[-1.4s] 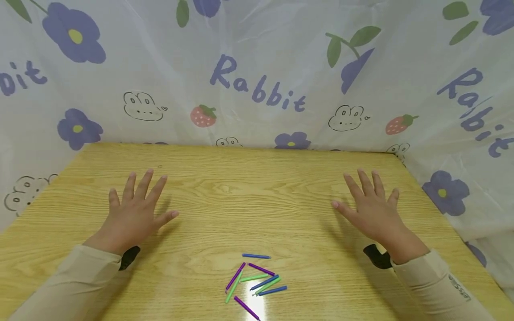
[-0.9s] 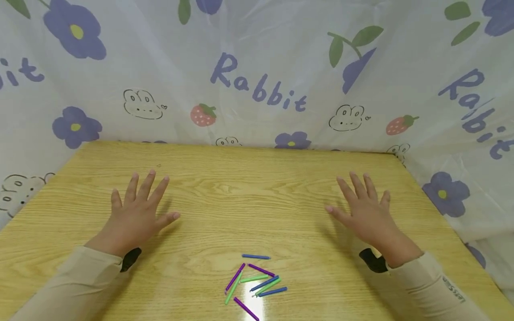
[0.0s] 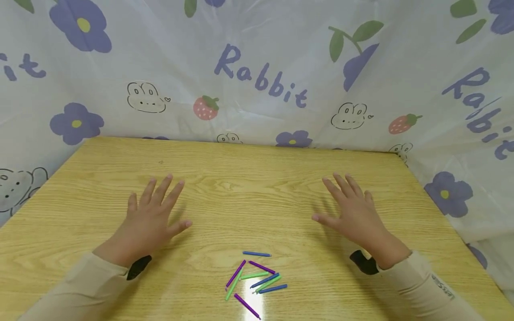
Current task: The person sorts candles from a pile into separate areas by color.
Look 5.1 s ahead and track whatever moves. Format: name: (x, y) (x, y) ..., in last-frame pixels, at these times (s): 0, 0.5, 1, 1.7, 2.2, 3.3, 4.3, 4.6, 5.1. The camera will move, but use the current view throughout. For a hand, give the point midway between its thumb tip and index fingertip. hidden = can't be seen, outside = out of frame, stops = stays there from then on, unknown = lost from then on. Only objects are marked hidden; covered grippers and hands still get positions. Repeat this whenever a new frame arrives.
left hand: (183, 200) (192, 206) (207, 216) (221, 235) (227, 251) (230, 266) (229, 269) stops
right hand: (311, 196) (300, 201) (290, 208) (268, 227) (260, 241) (254, 264) (256, 267) (257, 266) (260, 260)

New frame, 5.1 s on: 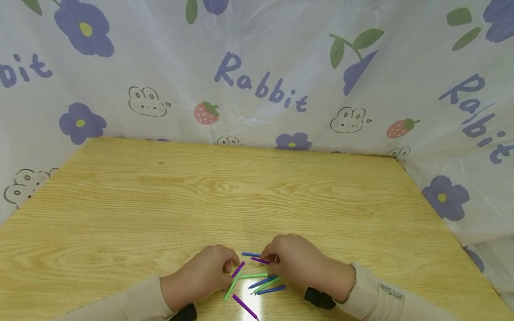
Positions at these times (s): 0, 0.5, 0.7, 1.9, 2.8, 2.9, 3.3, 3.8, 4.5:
purple candle: (263, 261) (268, 244) (270, 232) (274, 192) (269, 182) (270, 181) (268, 179) stops
right hand: (261, 262) (265, 243) (267, 232) (269, 193) (265, 183) (265, 182) (263, 180) stops

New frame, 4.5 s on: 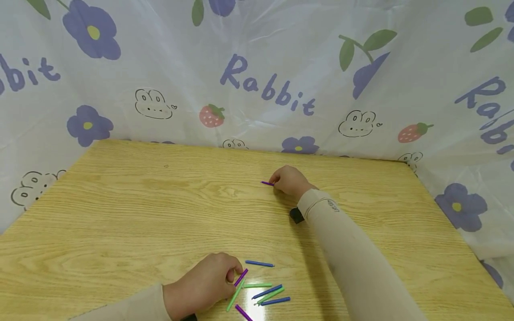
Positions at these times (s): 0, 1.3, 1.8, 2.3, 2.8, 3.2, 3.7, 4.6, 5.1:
right hand: (265, 185) (272, 178) (274, 182) (269, 201) (266, 224) (263, 244) (257, 271) (244, 305) (251, 319)

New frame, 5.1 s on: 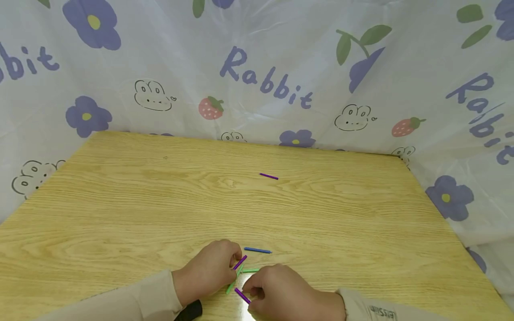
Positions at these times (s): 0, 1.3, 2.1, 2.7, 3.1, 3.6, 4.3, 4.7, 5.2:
purple candle: (236, 267) (235, 267) (234, 266) (229, 242) (228, 221) (231, 201) (243, 188) (250, 182) (253, 179)
left hand: (228, 267) (227, 268) (227, 268) (222, 243) (221, 222) (224, 202) (236, 190) (241, 184) (247, 181)

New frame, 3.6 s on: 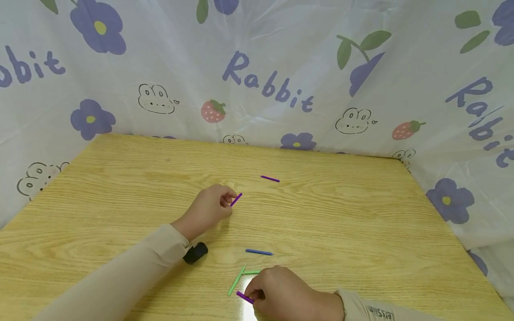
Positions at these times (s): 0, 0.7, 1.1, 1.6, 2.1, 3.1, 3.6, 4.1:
purple candle: (233, 202) (245, 190) (251, 184) (255, 181) (256, 177) (259, 180) stops
left hand: (226, 204) (238, 192) (243, 186) (249, 183) (249, 178) (254, 180) stops

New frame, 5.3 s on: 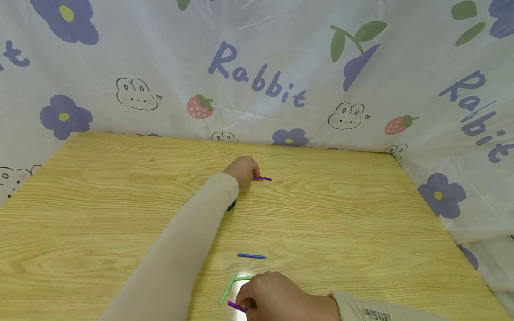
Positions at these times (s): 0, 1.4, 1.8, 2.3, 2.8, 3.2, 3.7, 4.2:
left hand: (249, 176) (251, 163) (242, 166) (229, 178) (227, 196) (226, 218) (227, 247) (227, 267)

